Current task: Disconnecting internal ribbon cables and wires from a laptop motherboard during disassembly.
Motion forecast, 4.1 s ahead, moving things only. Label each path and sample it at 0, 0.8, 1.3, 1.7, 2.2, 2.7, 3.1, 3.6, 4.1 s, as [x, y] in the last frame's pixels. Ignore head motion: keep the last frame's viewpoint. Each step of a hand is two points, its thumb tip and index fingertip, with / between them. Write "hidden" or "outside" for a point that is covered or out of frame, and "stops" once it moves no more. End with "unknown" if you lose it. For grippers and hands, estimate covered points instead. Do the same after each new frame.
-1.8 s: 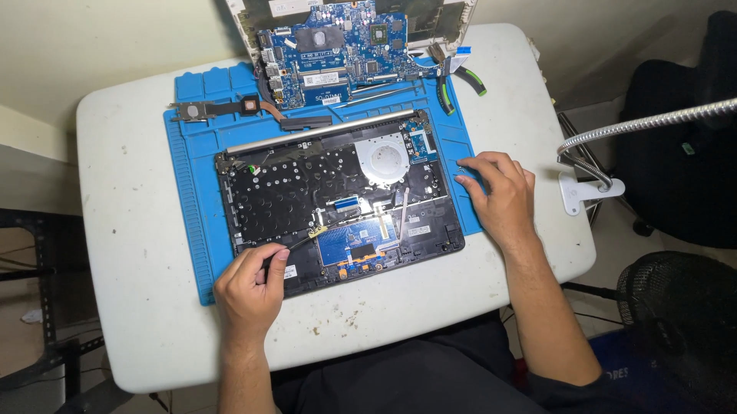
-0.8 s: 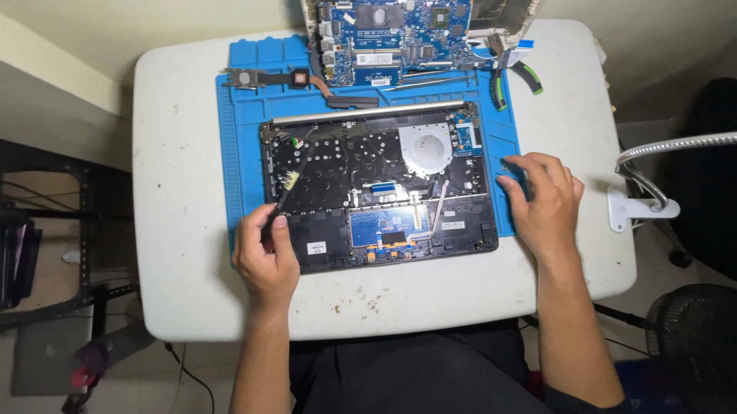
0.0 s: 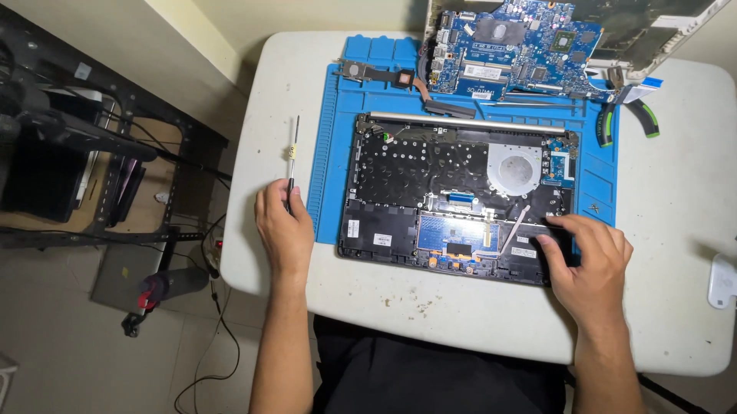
precision screwdriver with dark handle: [293, 164] [303, 167] [302, 177] [302, 177] [302, 177] [302, 177] [302, 177] [302, 177] [298, 168]
left hand: [292, 192]/[289, 186] [301, 190]/[294, 185] [358, 220]/[346, 199] [366, 221]/[346, 197] [370, 249]/[340, 225] [350, 247]/[341, 228] [336, 244]/[339, 227] [359, 253]/[349, 225] [295, 193]/[292, 187]
right hand: [542, 236]/[550, 224] [548, 236]/[556, 224] [543, 264]/[580, 229] [535, 271]/[571, 236] [529, 287]/[585, 251] [526, 287]/[580, 285] [529, 287]/[597, 287] [523, 287]/[568, 264] [488, 274]/[508, 255]

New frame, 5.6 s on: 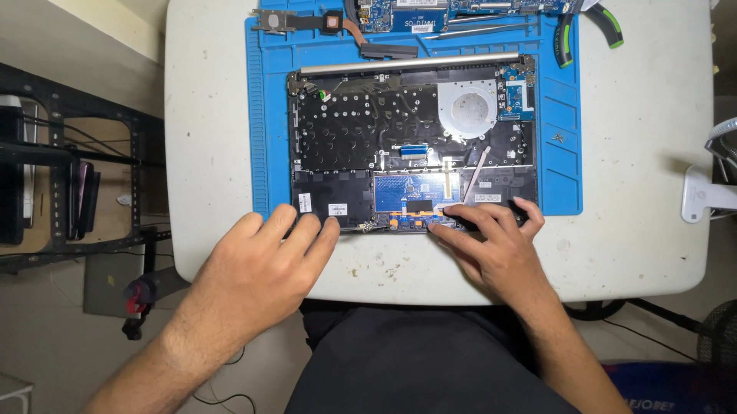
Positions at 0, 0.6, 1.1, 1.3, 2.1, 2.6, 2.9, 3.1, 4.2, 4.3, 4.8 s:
precision screwdriver with dark handle: [359, 228] [365, 232] hidden hidden hidden hidden hidden hidden hidden hidden [408, 238]
left hand: [302, 235]/[323, 224] [313, 235]/[327, 228] [376, 234]/[362, 272] [383, 240]/[367, 276] [366, 222]/[374, 250] [365, 222]/[383, 252] [360, 231]/[376, 262] [371, 232]/[380, 262] [340, 227]/[361, 276] [341, 232]/[352, 275] [371, 238]/[330, 252]
right hand: [444, 236]/[433, 229] [444, 240]/[432, 228] [447, 239]/[435, 230] [446, 241]/[436, 231] [441, 243]/[435, 230] [444, 244]/[441, 236] [441, 245]/[436, 232] [444, 244]/[440, 236] [439, 248]/[434, 231] [441, 248]/[436, 228] [478, 247]/[481, 225]

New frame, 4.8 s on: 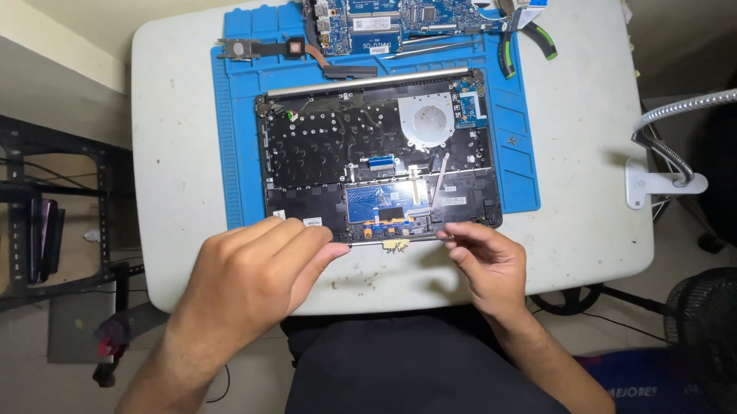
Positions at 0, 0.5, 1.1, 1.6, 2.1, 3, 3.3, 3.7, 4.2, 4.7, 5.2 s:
left hand: [345, 245]/[306, 261] [340, 248]/[315, 255] [373, 255]/[336, 272] [329, 225]/[336, 237] [350, 218]/[343, 242] [393, 235]/[390, 272] [409, 235]/[416, 262] [404, 228]/[406, 265] [410, 240]/[413, 267] [400, 243]/[401, 278] [398, 237]/[403, 276]
right hand: [451, 248]/[451, 228] [468, 232]/[468, 224] [410, 256]/[401, 246] [422, 240]/[423, 224] [426, 233]/[424, 229] [439, 237]/[436, 239] [452, 237]/[450, 240] [453, 239]/[459, 253] [451, 238]/[452, 242] [455, 239]/[456, 250] [454, 240]/[459, 255]

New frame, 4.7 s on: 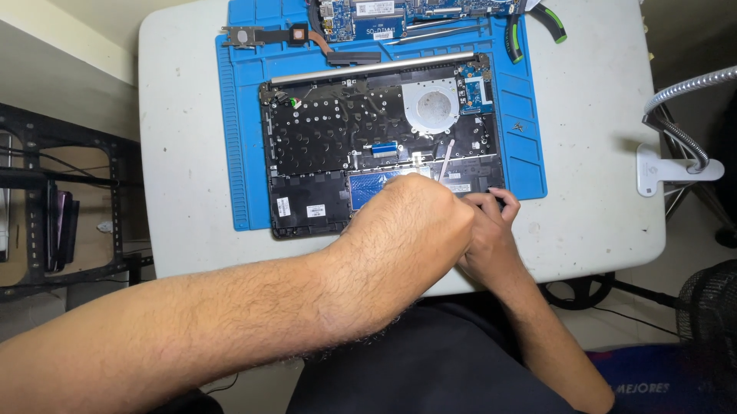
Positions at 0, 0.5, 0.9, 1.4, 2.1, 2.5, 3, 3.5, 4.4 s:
precision screwdriver with dark handle: hidden hidden hidden [405, 219] [363, 212] [365, 208] [368, 216] [371, 220] [301, 177]
left hand: [398, 224]/[398, 258] [396, 218]/[400, 257] [399, 209]/[401, 246] [359, 212]/[365, 218] [326, 223]/[312, 224] [342, 221]/[322, 224] [349, 226]/[331, 219] [351, 229]/[342, 228] [278, 196]/[271, 192]
right hand: [456, 224]/[457, 235] [456, 226]/[460, 241] [452, 225]/[459, 239] [432, 228]/[441, 201] [438, 202]/[431, 191] [435, 208]/[431, 200] [427, 223]/[433, 216] [420, 217]/[421, 222] [403, 200]/[401, 185]

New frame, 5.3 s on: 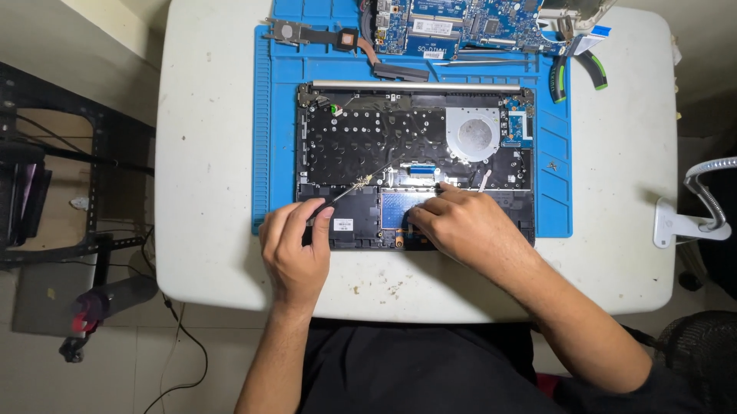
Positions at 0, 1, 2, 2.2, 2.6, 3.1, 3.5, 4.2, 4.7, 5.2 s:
right hand: [423, 219]/[418, 217] [412, 218]/[410, 207] [413, 231]/[414, 230] [408, 234]/[417, 234] [407, 232]/[416, 237] [419, 220]/[415, 223] [406, 233]/[412, 230] [401, 233]/[411, 236] [423, 224]/[418, 219] [418, 234]/[413, 228]

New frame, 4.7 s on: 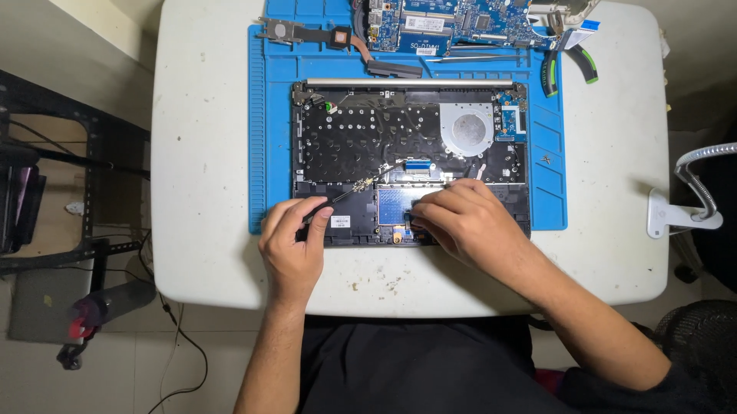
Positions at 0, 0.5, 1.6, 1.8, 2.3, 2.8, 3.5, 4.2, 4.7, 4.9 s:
small circuit board with white ribbon cable: [404, 232] [402, 232] [417, 234] [422, 236] [440, 232] [534, 132] [475, 53] [483, 59] stops
right hand: [419, 219]/[414, 214] [415, 229]/[410, 223] [431, 244]/[431, 230] [440, 243]/[437, 228] [460, 237]/[454, 223] [544, 143]/[609, 133] [493, 57]/[503, 51] [506, 59]/[507, 48] stops

